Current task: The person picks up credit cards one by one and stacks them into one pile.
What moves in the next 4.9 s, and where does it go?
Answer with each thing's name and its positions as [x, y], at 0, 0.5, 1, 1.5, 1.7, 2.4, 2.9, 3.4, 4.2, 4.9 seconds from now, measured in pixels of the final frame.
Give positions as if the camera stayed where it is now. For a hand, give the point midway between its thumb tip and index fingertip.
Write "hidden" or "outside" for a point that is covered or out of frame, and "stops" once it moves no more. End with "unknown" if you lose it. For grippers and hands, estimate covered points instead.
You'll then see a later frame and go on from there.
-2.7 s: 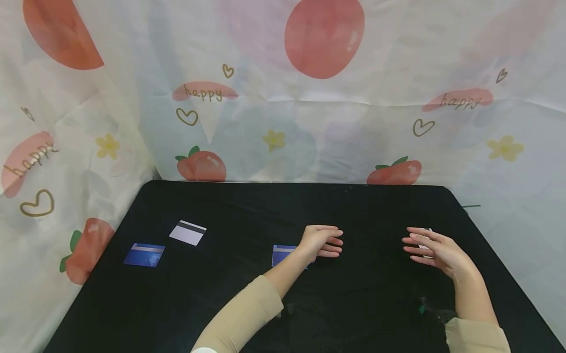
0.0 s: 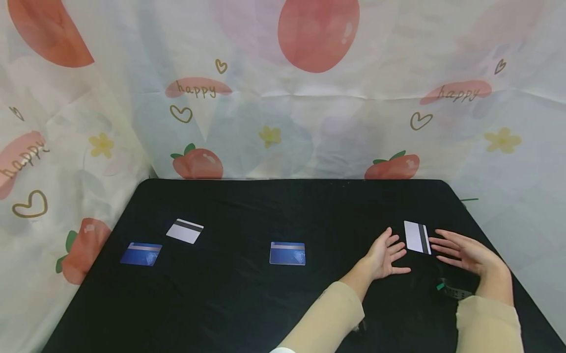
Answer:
white card with black stripe: [417, 237] [411, 239] [413, 242] [410, 243] [408, 243] [402, 244] [393, 247] [388, 254] [378, 240] [357, 224]
left hand: [405, 231] [402, 233] [405, 236] [407, 239] [406, 239] [398, 234] [387, 235] [382, 246] [373, 234] [354, 223]
right hand: [448, 232] [442, 232] [438, 238] [432, 243] [430, 244] [425, 243] [414, 244] [406, 249] [405, 227] [387, 228]

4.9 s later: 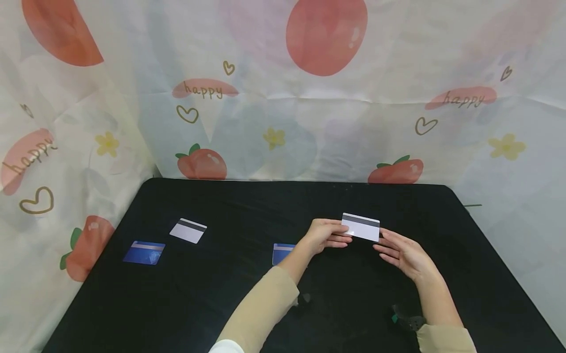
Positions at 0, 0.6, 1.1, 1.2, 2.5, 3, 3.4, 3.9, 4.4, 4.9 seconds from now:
white card with black stripe: [361, 227] [346, 229] [332, 230] [327, 231] [294, 246] [290, 251] stops
left hand: [357, 226] [342, 228] [329, 230] [324, 231] [292, 246] [286, 248] stops
right hand: [390, 231] [370, 230] [358, 233] [353, 233] [319, 248] [315, 252] stops

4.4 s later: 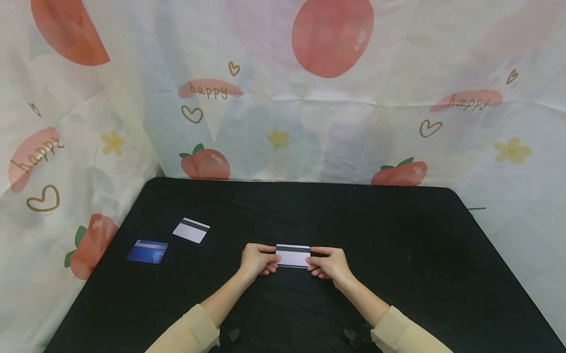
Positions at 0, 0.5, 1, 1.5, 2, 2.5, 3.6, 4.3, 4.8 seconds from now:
left hand: [289, 253] [290, 253] [290, 254] [289, 253] [288, 252] [269, 241] [193, 206] [172, 206] [170, 211]
right hand: [318, 254] [317, 255] [317, 256] [318, 256] [321, 254] [321, 245] [276, 235] [244, 232] [235, 227]

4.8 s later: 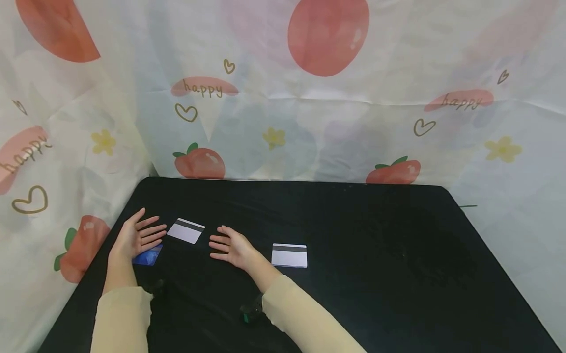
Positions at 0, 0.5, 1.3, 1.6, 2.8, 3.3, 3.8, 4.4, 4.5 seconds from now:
white card with black stripe: [186, 230] [188, 231] [187, 231] [187, 232] [191, 228] [197, 225] [204, 220] [220, 219] [222, 219]
left hand: [163, 211] [168, 213] [177, 217] [179, 221] [186, 226] [191, 225] [199, 221] [215, 222] [217, 222]

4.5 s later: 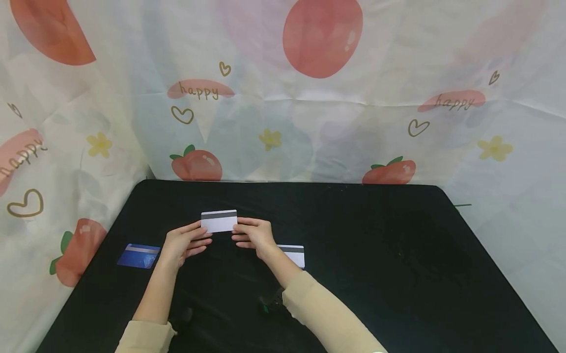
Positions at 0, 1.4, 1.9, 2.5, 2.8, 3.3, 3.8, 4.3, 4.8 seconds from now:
white card with black stripe: [219, 221] [271, 234] [283, 241] [288, 251] stops
left hand: [214, 224] [266, 237] [278, 243] [282, 252] stops
right hand: [246, 222] [296, 238] [308, 245] [312, 253] stops

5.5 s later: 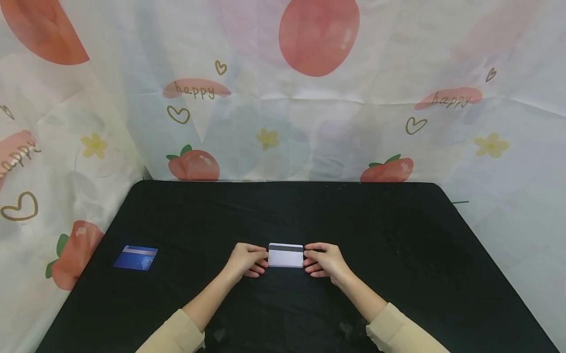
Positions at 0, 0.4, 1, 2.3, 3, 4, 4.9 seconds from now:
blue credit card: [136, 258] [136, 258] [136, 258] [136, 258] [136, 258] [136, 258] [153, 259]
left hand: [277, 251] [253, 239] [212, 228] [121, 239] [103, 247] [111, 248] [128, 250]
right hand: [314, 250] [311, 241] [288, 236] [227, 240] [209, 240] [191, 245] [195, 244]

